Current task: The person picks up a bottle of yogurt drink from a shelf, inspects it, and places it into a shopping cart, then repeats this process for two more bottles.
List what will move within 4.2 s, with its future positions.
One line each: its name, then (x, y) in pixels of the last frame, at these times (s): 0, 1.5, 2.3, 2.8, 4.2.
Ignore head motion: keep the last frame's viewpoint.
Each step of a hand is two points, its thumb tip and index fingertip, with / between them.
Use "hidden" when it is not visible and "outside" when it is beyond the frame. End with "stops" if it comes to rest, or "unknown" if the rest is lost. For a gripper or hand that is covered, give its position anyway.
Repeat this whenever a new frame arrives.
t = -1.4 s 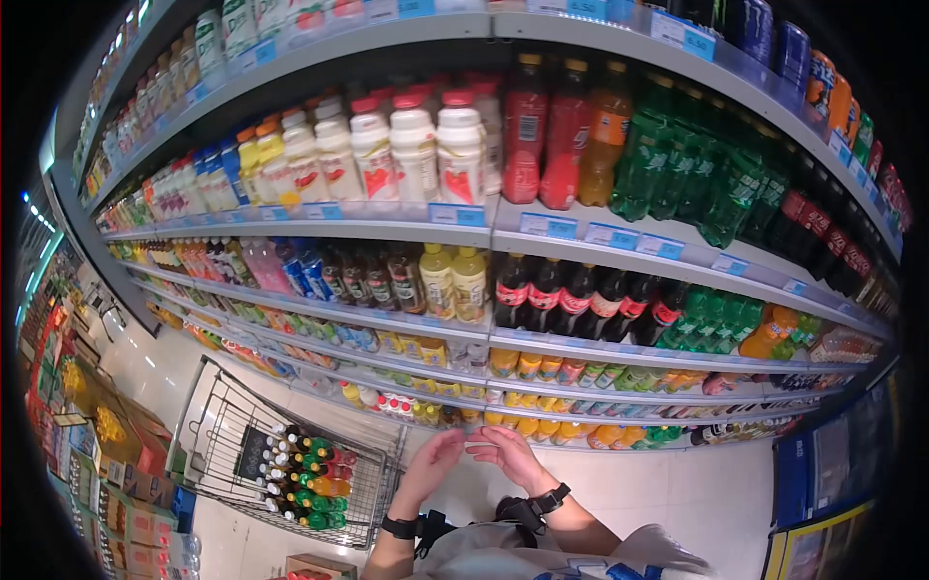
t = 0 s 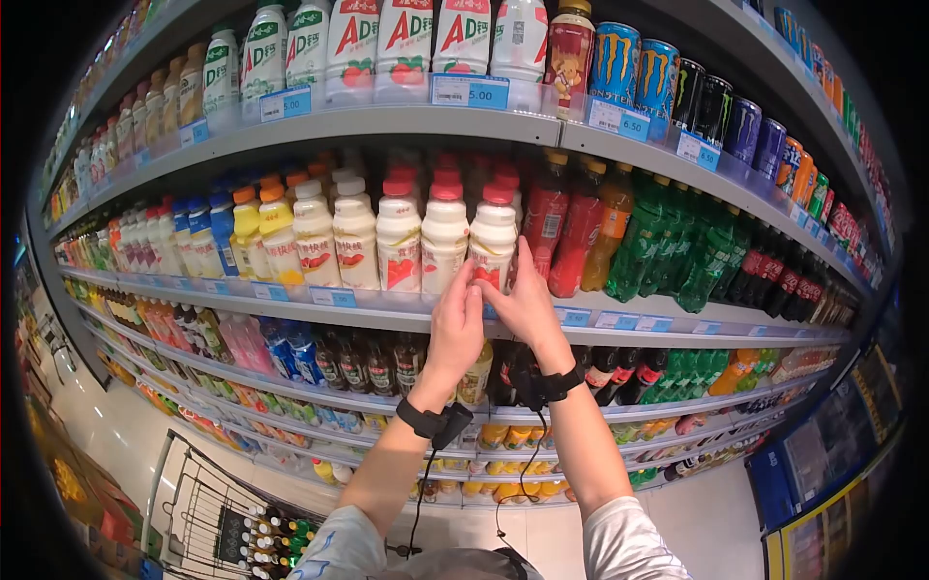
white yogurt drink bottle with pink cap: (492, 239) (476, 448) (478, 447) stops
left hand: (475, 289)/(468, 262) (499, 460)/(484, 422) (474, 453)/(469, 431) (463, 450)/(469, 434) (462, 454)/(474, 438)
right hand: (482, 280)/(524, 237) (557, 467)/(525, 449) (562, 470)/(529, 451) (552, 470)/(518, 459) (559, 474)/(513, 469)

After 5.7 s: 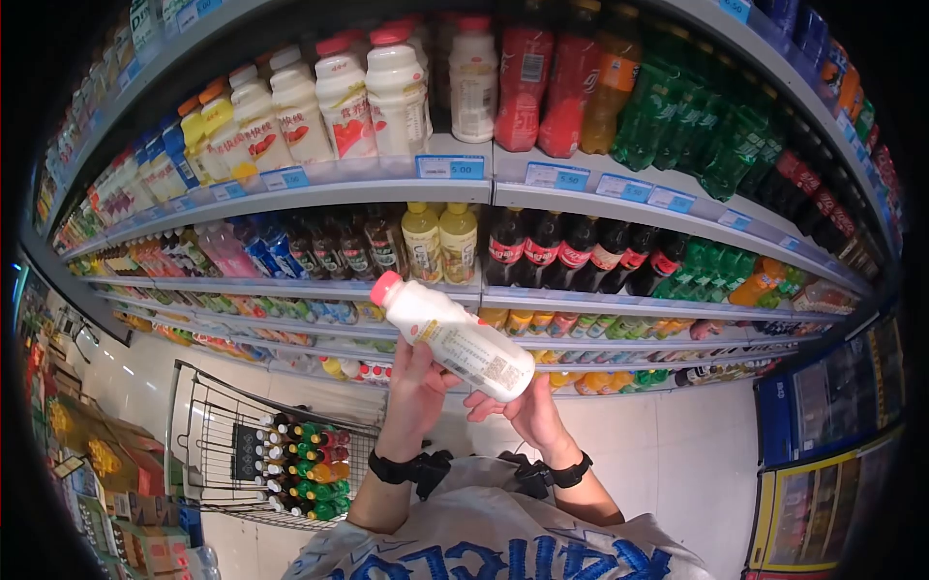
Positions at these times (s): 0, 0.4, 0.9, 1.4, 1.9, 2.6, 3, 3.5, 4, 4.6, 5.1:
white yogurt drink bottle with pink cap: (456, 338) (458, 333) (457, 339) (455, 352) (432, 348) (499, 355) (490, 387) (369, 496) (294, 560) (296, 515) (336, 507)
left hand: (418, 342)/(430, 315) (412, 342)/(429, 315) (426, 342)/(433, 309) (428, 368)/(439, 315) (407, 329)/(411, 296) (462, 326)/(494, 323) (445, 369)/(472, 359) (327, 495)/(342, 474) (277, 571)/(278, 558) (291, 536)/(297, 531) (333, 511)/(343, 506)
right hand: (540, 376)/(482, 366) (503, 409)/(498, 349) (470, 423)/(478, 349) (448, 413)/(458, 356) (427, 434)/(448, 362) (533, 409)/(529, 358) (539, 419)/(518, 384) (422, 513)/(391, 489) (330, 565)/(311, 543) (287, 490)/(293, 493) (323, 501)/(335, 505)

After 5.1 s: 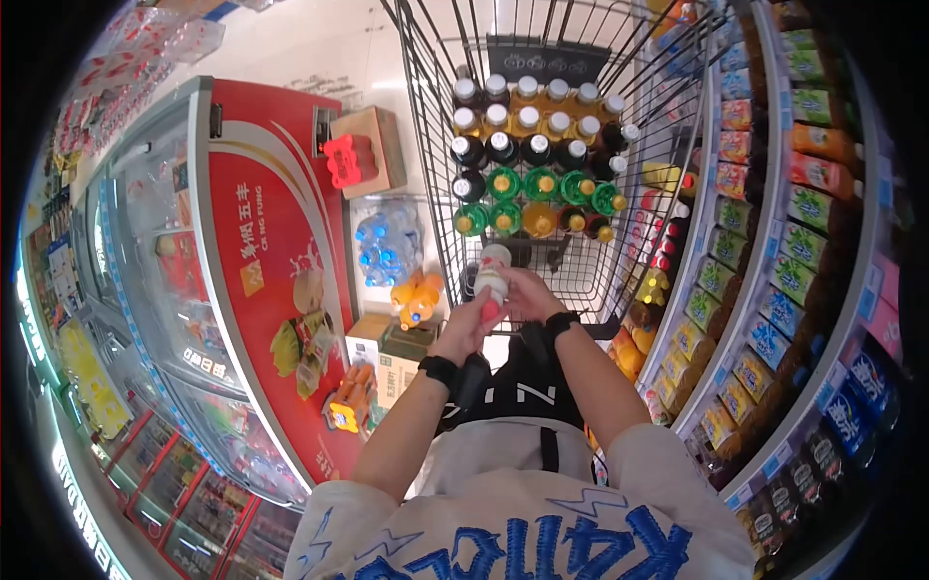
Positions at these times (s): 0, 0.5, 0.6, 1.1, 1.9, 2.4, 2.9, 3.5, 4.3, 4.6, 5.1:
white yogurt drink bottle with pink cap: (492, 281) (477, 254) stops
left hand: (486, 288)/(495, 291) (476, 250)/(485, 250) (476, 253)/(483, 251) (484, 269)/(484, 259) (437, 392)/(438, 373) (478, 452)/(480, 431) (613, 556)/(624, 543) outside unknown
right hand: (501, 267)/(493, 272) (485, 236)/(481, 245) (484, 233)/(480, 241) (492, 245)/(485, 251) (531, 379)/(530, 374) (558, 448)/(557, 435) (620, 557)/(625, 545) outside unknown

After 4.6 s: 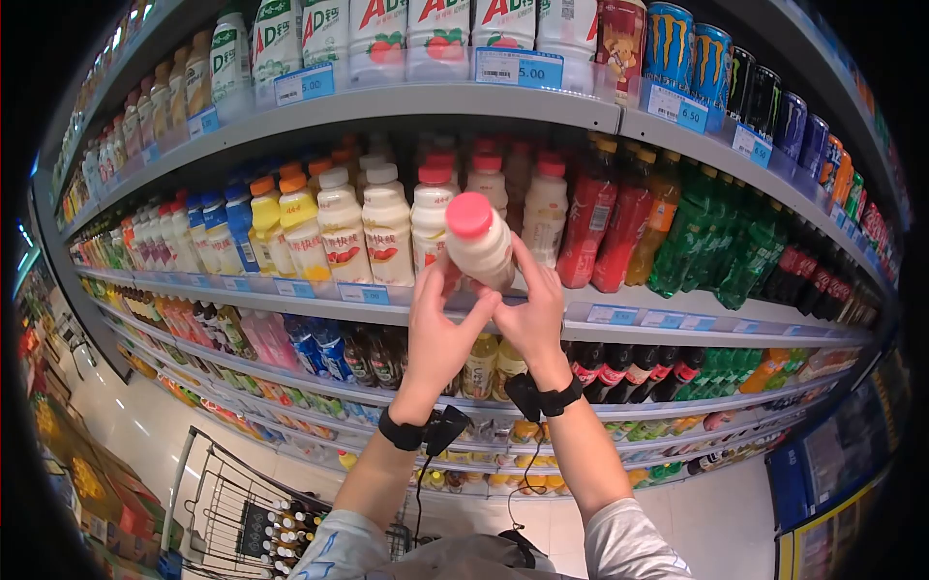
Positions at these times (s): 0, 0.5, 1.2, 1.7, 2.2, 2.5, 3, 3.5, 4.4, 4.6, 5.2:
white yogurt drink bottle with pink cap: (480, 244) (469, 353) (516, 392) (511, 417) (505, 413) (517, 411) (509, 414) (510, 413) (499, 411) stops
left hand: (488, 297)/(457, 251) (485, 378)/(471, 340) (526, 417)/(510, 390) (516, 434)/(508, 406) (500, 427)/(491, 404) (513, 432)/(500, 399) (495, 429)/(492, 398) (508, 429)/(499, 404) (490, 425)/(485, 403) (485, 427)/(483, 402) (486, 417)/(480, 396)
right hand: (484, 289)/(515, 234) (548, 391)/(567, 334) (587, 426)/(574, 388) (597, 422)/(550, 416) (591, 431)/(556, 407) (602, 431)/(554, 414) (600, 436)/(549, 421) (575, 452)/(561, 408) (559, 457)/(562, 402) (583, 437)/(540, 421) (546, 458)/(552, 405)

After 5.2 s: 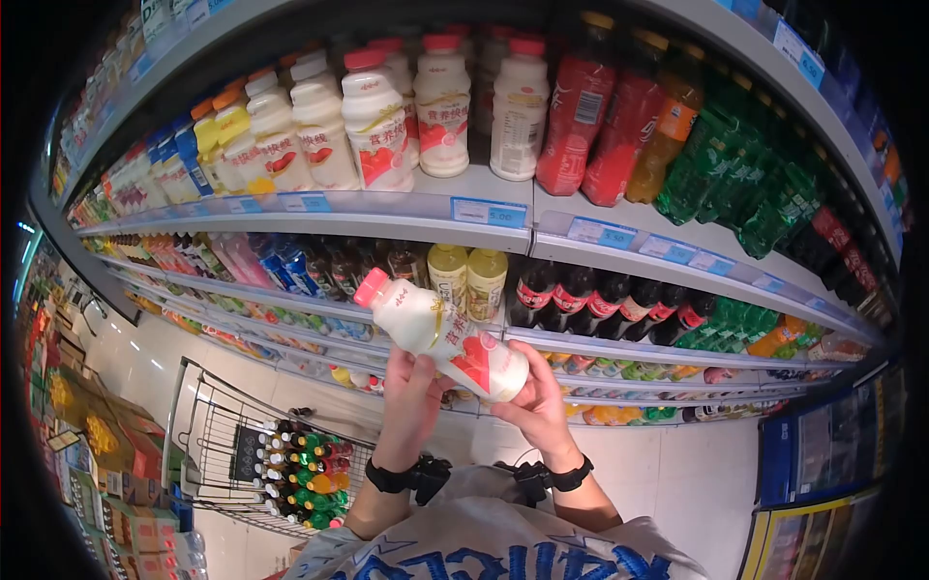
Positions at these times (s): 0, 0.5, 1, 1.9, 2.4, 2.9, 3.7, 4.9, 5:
white yogurt drink bottle with pink cap: (444, 336) (453, 331) (479, 366) (468, 366) (451, 373) (456, 378) (408, 496) (301, 544) (300, 533)
left hand: (423, 350)/(426, 322) (415, 346)/(429, 314) (475, 404)/(456, 334) (437, 340)/(449, 315) (421, 352)/(448, 351) (412, 358)/(430, 340) (371, 511)/(326, 498) (299, 546)/(283, 541) (306, 535)/(288, 527)
right hand: (495, 408)/(513, 341) (488, 417)/(489, 355) (471, 420)/(479, 356) (484, 426)/(499, 354) (459, 403)/(474, 344) (489, 415)/(485, 363) (459, 514)/(429, 474) (302, 521)/(307, 535) (300, 514)/(304, 528)

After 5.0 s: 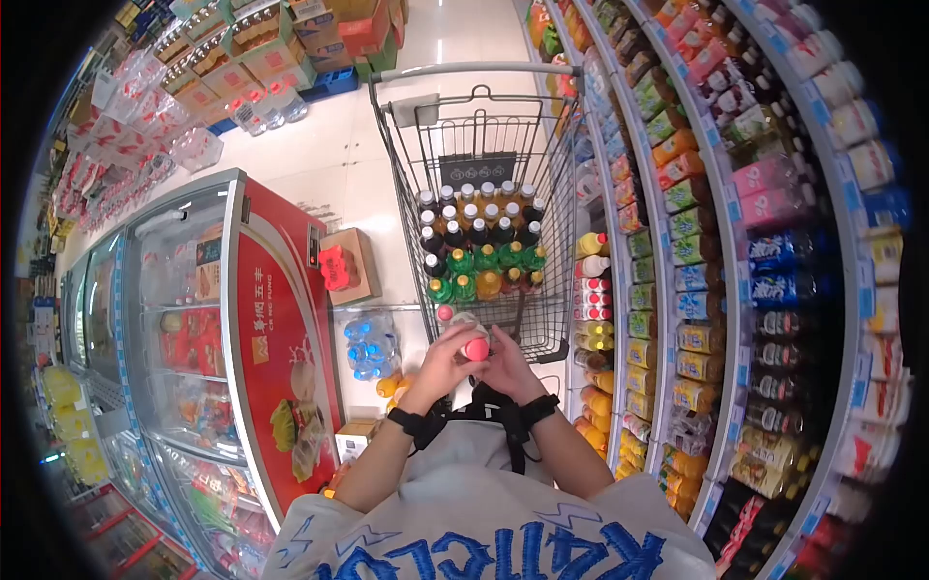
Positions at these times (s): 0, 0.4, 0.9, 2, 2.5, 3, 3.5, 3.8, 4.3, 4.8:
white yogurt drink bottle with pink cap: (469, 338) (475, 315) (468, 308) (470, 311) (470, 311) (470, 311) hidden hidden hidden hidden
left hand: (486, 364)/(484, 334) (484, 337)/(468, 310) (481, 322)/(466, 311) (463, 360)/(459, 352) (510, 429)/(509, 411) (681, 497)/(690, 479) (793, 520)/(810, 500) (840, 505)/(858, 487) unknown
right hand: (494, 327)/(471, 332) (481, 308)/(472, 314) (474, 294)/(466, 301) (517, 354)/(512, 353) (576, 440)/(568, 426) (689, 507)/(692, 489) (758, 549)/(768, 536) (815, 545)/(829, 533) unknown

